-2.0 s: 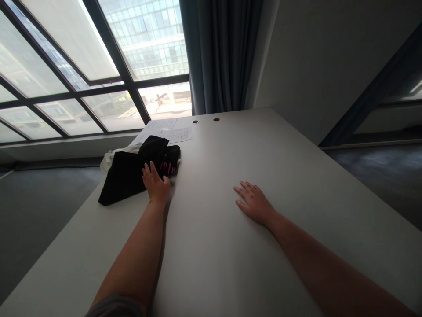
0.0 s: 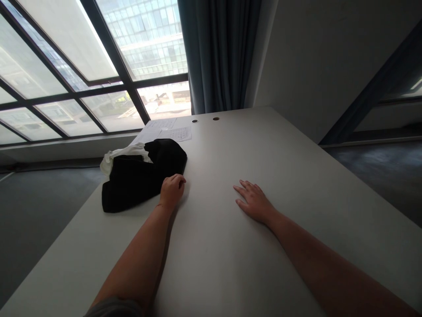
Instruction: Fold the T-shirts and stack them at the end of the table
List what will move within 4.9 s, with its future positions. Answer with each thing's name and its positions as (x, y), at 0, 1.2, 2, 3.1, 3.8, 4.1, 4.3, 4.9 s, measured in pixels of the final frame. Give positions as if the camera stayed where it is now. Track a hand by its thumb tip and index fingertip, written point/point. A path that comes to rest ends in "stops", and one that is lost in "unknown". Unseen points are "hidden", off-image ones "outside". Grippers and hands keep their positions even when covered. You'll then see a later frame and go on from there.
black T-shirt with pink lettering: (145, 175) (161, 179) (167, 178) (171, 181) (182, 189) (189, 196) (191, 197) (207, 203)
left hand: (179, 182)/(184, 181) (195, 186)/(196, 180) (196, 185)/(196, 176) (205, 191)/(197, 200) (202, 186)/(200, 177) (206, 191)/(206, 182) (208, 196)/(209, 188) (220, 207)/(219, 210)
right hand: (238, 199)/(234, 187) (238, 199)/(234, 187) (238, 199)/(235, 186) (240, 189)/(235, 184) (234, 198)/(229, 193) unknown

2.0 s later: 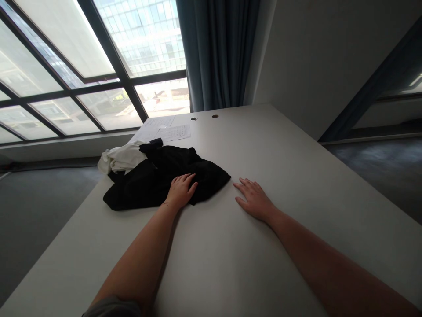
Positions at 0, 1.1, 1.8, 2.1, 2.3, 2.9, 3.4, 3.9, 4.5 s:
black T-shirt with pink lettering: (166, 177) (170, 179) (181, 188) (189, 194) (190, 195) (207, 202) stops
left hand: (195, 183)/(196, 174) (204, 190)/(196, 199) (202, 185)/(199, 175) (206, 189)/(205, 180) (208, 194)/(208, 187) (220, 206)/(219, 208) (218, 202)/(218, 199) (204, 188)/(203, 178) (204, 188)/(204, 187)
right hand: (238, 197)/(235, 184) (240, 187)/(235, 182) (234, 196)/(229, 191) unknown

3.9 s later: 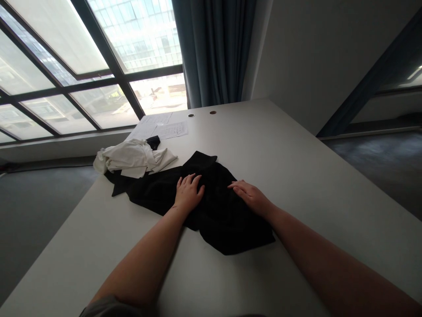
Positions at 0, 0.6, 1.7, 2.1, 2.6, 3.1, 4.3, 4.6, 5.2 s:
black T-shirt with pink lettering: (206, 202) (206, 203) (206, 207) (206, 207) (206, 207) (206, 207) (203, 203) (201, 202) (185, 189)
white T-shirt: (133, 157) (133, 157) (132, 156) (130, 156) (123, 156) (126, 155) (132, 158) stops
left hand: (202, 186)/(201, 176) (202, 186)/(203, 185) (174, 164)/(174, 163) (164, 163)/(156, 154) (139, 165)/(118, 163) (149, 165)/(139, 159) (225, 245)/(227, 226) (220, 235)/(220, 230) (163, 191)/(161, 188)

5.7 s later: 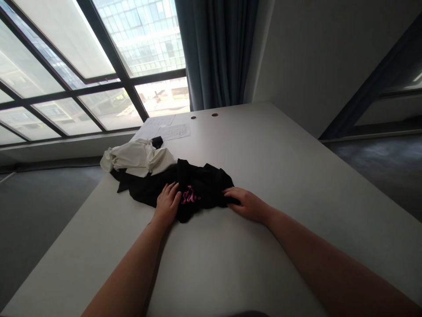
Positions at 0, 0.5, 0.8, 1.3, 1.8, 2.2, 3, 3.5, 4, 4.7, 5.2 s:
black T-shirt with pink lettering: (186, 188) (193, 194) (215, 213) (216, 214) (216, 214) (216, 214) (216, 214) (213, 213) (213, 207) (206, 205) (211, 207)
left hand: (178, 192)/(179, 183) (203, 209)/(201, 198) (230, 232)/(230, 219) (175, 173)/(176, 167) (162, 156)/(166, 156) (175, 163)/(175, 161) (178, 164)/(176, 159) (222, 241)/(222, 214) (192, 201)/(191, 201) (187, 204)/(194, 189) (175, 194)/(176, 191)
right hand: (229, 204)/(222, 199) (238, 189)/(232, 186) (230, 196)/(218, 186) (226, 200)/(217, 190) (226, 199)/(218, 190) (226, 199)/(218, 191) (226, 199)/(219, 191) (227, 195)/(222, 188) (255, 209)/(244, 200) (257, 208)/(250, 202) (265, 191)/(270, 179)

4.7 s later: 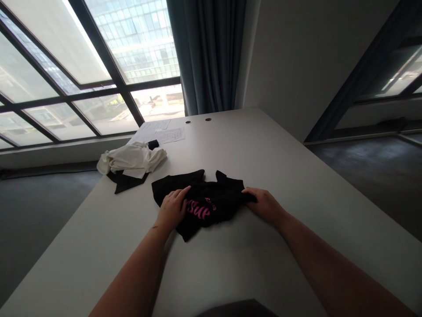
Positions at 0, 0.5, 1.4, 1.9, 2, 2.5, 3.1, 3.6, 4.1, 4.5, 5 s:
black T-shirt with pink lettering: (201, 202) (206, 203) (202, 203) (210, 210) (215, 218) (226, 241) (218, 217) (215, 219) (216, 222) (219, 224) (219, 225)
left hand: (184, 201)/(189, 187) (172, 192)/(173, 190) (180, 197)/(176, 185) (185, 212)/(185, 205) (189, 216)/(190, 210) (198, 232)/(208, 214) (157, 190)/(152, 189) (157, 194)/(160, 192) (187, 209)/(192, 194) (194, 210)/(198, 205) (180, 200)/(176, 198)
right hand: (246, 201)/(240, 197) (252, 185)/(257, 176) (241, 211)/(234, 185) (249, 197)/(243, 189) (252, 194)/(248, 185) (249, 197)/(246, 178) (279, 180)/(280, 172) (266, 180)/(267, 177) (235, 214)/(227, 199) (233, 207)/(226, 190) (235, 209)/(234, 209)

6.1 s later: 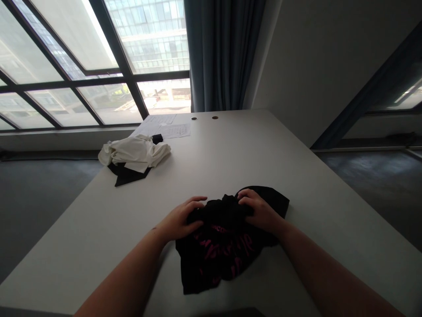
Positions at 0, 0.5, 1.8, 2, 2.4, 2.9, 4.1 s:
black T-shirt with pink lettering: (226, 236) (225, 236) (232, 243) (231, 243) (225, 218) (215, 215) (216, 218)
left hand: (201, 224)/(206, 210) (188, 210)/(190, 206) (206, 225)/(218, 214) (206, 226)/(214, 227) (185, 194)/(188, 192) (194, 206)/(194, 197) (164, 189)/(158, 194)
right hand: (245, 215)/(239, 210) (249, 211)/(254, 207) (278, 236)/(257, 215) (263, 202)/(261, 197) (233, 168)/(232, 163) (259, 195)/(257, 190) (280, 201)/(271, 187)

